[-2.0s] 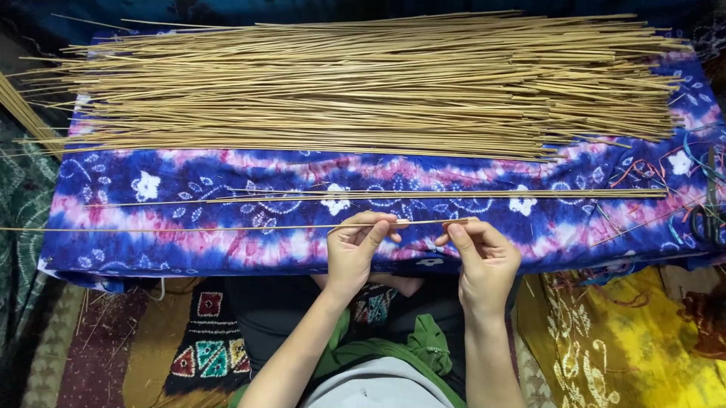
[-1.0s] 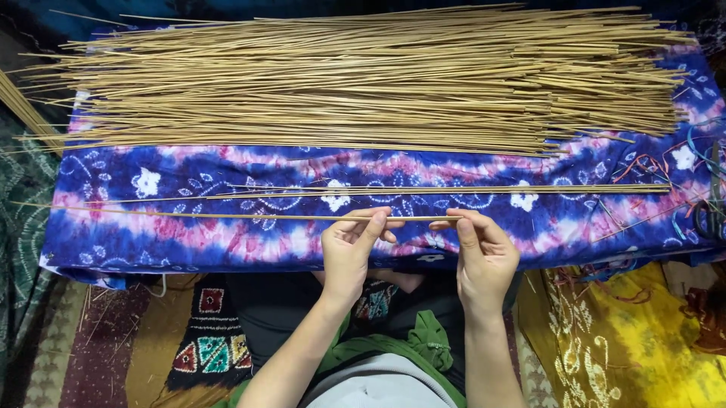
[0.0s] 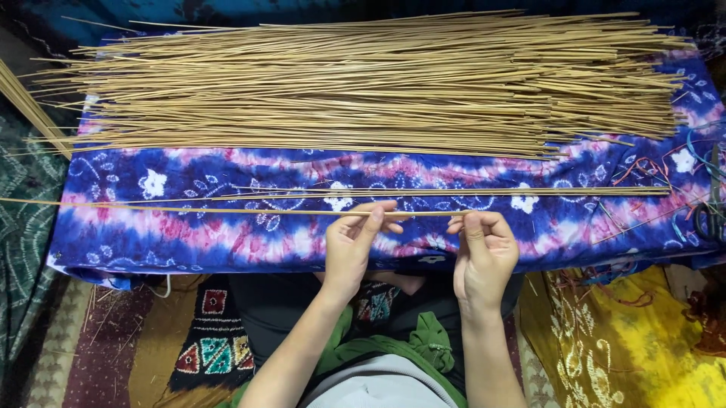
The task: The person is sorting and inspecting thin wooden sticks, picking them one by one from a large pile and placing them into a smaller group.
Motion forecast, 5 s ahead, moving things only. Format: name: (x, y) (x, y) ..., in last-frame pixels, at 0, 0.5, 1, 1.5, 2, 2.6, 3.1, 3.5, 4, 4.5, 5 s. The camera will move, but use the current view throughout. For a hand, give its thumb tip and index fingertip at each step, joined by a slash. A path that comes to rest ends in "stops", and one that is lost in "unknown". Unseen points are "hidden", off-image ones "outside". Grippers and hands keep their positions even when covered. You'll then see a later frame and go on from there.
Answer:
long thin wooden stick: (221, 211) (240, 207) (236, 205) (233, 201) (233, 198) (233, 198) (234, 203) (236, 189) (235, 194) (273, 198) (304, 200)
left hand: (383, 209)/(395, 203) (367, 203)/(380, 198) (360, 199)/(373, 195) (356, 195)/(369, 191) (357, 196)/(370, 192) (359, 198)/(372, 195) (364, 202)/(373, 197) (354, 204)/(368, 200) (358, 199)/(370, 195) (334, 189)/(352, 192) (359, 197)/(377, 200)
right hand: (471, 214)/(466, 217) (472, 212)/(474, 213) (467, 209)/(466, 209) (458, 212)/(454, 204) (451, 211)/(455, 211) (457, 213)/(458, 214) (497, 211)/(466, 209) (497, 212)/(461, 215) (501, 209)/(467, 210) (531, 205)/(501, 203) (497, 211)/(458, 216)

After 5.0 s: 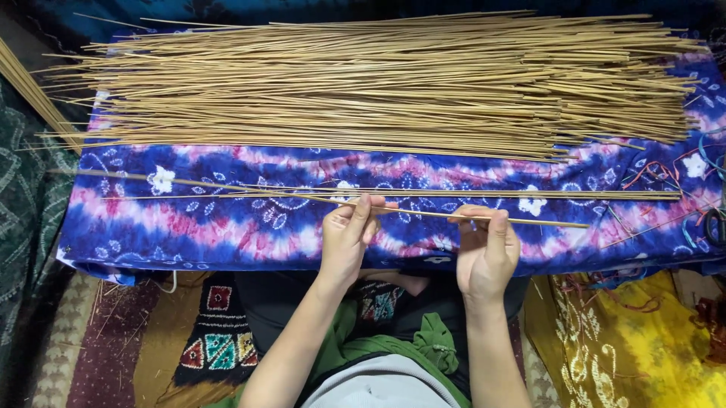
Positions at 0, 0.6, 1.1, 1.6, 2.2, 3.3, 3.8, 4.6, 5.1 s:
long thin wooden stick: (312, 198) (418, 210) (433, 214) (445, 218) (521, 238) (548, 221) (536, 215) (499, 219) (435, 215)
left hand: (367, 196)/(385, 200) (335, 186)/(371, 188) (351, 195)/(388, 207) (354, 197)/(391, 210) (380, 203)/(393, 202) (330, 196)/(361, 199) (312, 187)/(341, 185) (330, 193)/(357, 196) (360, 201)/(380, 203)
right hand: (506, 212)/(466, 217) (467, 207)/(454, 210) (486, 206)/(468, 214) (494, 209)/(479, 218) (463, 210)/(441, 220) (458, 203)/(439, 212) (457, 192)/(437, 199) (473, 207)/(459, 211) (454, 208)/(443, 212)

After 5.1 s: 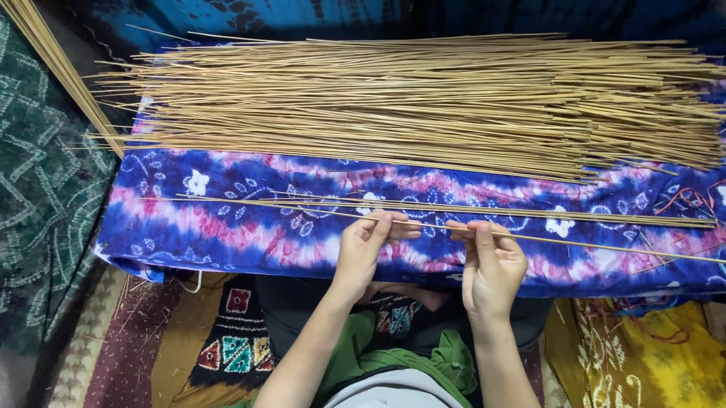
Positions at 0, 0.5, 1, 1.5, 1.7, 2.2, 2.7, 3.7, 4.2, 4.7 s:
long thin wooden stick: (465, 230) (382, 210) (405, 223) (318, 221) (321, 220) (299, 201) (285, 207) (264, 217) stops
left hand: (391, 212)/(410, 215) (362, 203)/(380, 196) (398, 217)/(405, 205) (417, 224)/(422, 219) (416, 219)/(422, 212) (377, 207)/(378, 200) (396, 211)/(400, 203) (400, 220)/(401, 214) stops
right hand: (484, 224)/(473, 227) (500, 223)/(501, 220) (474, 227)/(472, 225) (487, 228)/(503, 230) (474, 225)/(493, 230) (517, 224)/(506, 223) (503, 225)/(490, 216) (511, 230)/(487, 227) (482, 233)/(488, 225) (528, 235)/(489, 225)

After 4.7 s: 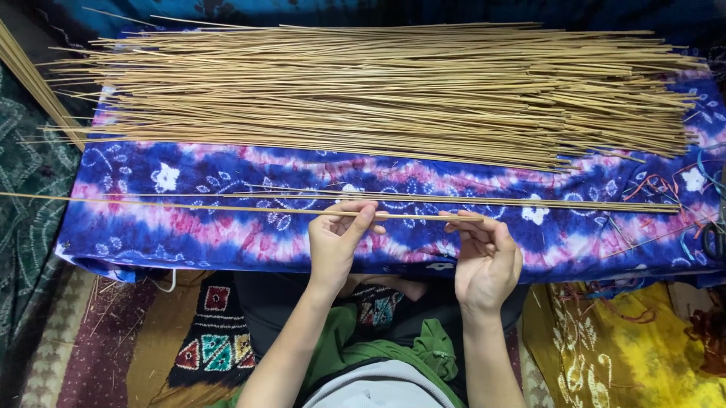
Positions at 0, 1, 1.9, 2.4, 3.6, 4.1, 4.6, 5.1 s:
long thin wooden stick: (230, 209) (228, 209) (224, 214) (225, 219) (265, 213) (361, 217) (423, 228) (493, 238)
left hand: (373, 209)/(376, 204) (371, 206)/(373, 200) (368, 208)/(369, 201) (371, 211)/(373, 205) (341, 206)/(351, 203) (337, 206)/(350, 204) (368, 215)/(380, 213) (374, 216)/(384, 214)
right hand: (502, 224)/(465, 215) (486, 220)/(460, 211) (469, 217)/(467, 213) (468, 218)/(466, 224) (557, 230)/(538, 225) (536, 226)/(514, 224) (483, 226)/(465, 232) (478, 227)/(460, 233)

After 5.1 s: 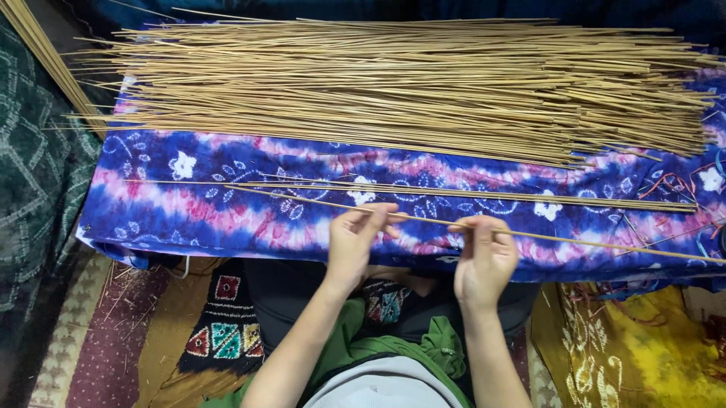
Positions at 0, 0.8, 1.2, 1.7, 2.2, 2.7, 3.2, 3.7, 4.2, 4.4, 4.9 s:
long thin wooden stick: (505, 231) (582, 242) (598, 236) (601, 240) (560, 224) (526, 221) (442, 206) (394, 207) (303, 194) (279, 211) (254, 198)
left hand: (386, 207)/(396, 206) (387, 203)/(395, 201) (356, 195)/(372, 192) (349, 194)/(364, 192) (352, 192)/(361, 191) (382, 202)/(392, 200) (315, 191)/(339, 188) (366, 199)/(385, 198) (360, 197)/(372, 197) (410, 213)/(418, 210) (386, 204)/(396, 202)
right hand: (490, 220)/(472, 227) (478, 217)/(465, 221) (508, 216)/(492, 217) (500, 216)/(488, 217) (513, 213)/(502, 215) (506, 214)/(498, 216) (541, 212)/(522, 212) (515, 216)/(490, 209) (526, 216)/(513, 211) (491, 218)/(479, 214) (496, 219)/(487, 216)

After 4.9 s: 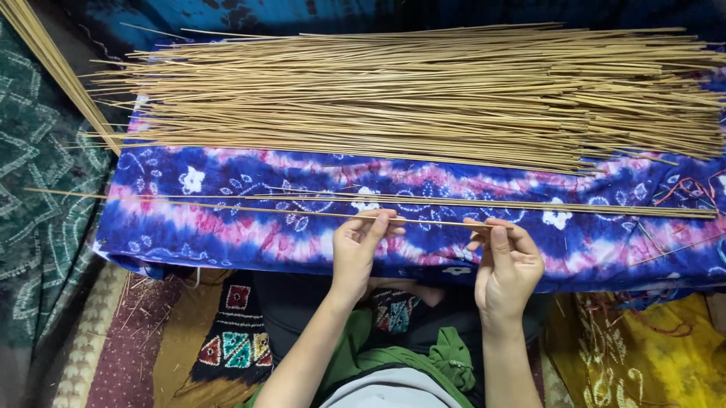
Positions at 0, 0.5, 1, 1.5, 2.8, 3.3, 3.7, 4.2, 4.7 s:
long thin wooden stick: (255, 210) (261, 221) (258, 219) (253, 223) (386, 196) (478, 205) (474, 196) (449, 195) (454, 196)
left hand: (386, 214)/(396, 211) (401, 221)/(408, 214) (400, 221)/(406, 214) (409, 226)/(415, 219) (355, 192)/(357, 186) (369, 200)/(321, 183) (359, 192)/(349, 176) (361, 188)/(361, 188) (379, 194)/(380, 190)
right hand: (498, 227)/(490, 224) (491, 228)/(486, 219) (485, 230)/(483, 222) (499, 230)/(495, 224) (536, 214)/(557, 206) (511, 213)/(559, 212) (504, 204)/(526, 186) (505, 200)/(509, 192) (501, 201)/(509, 191)

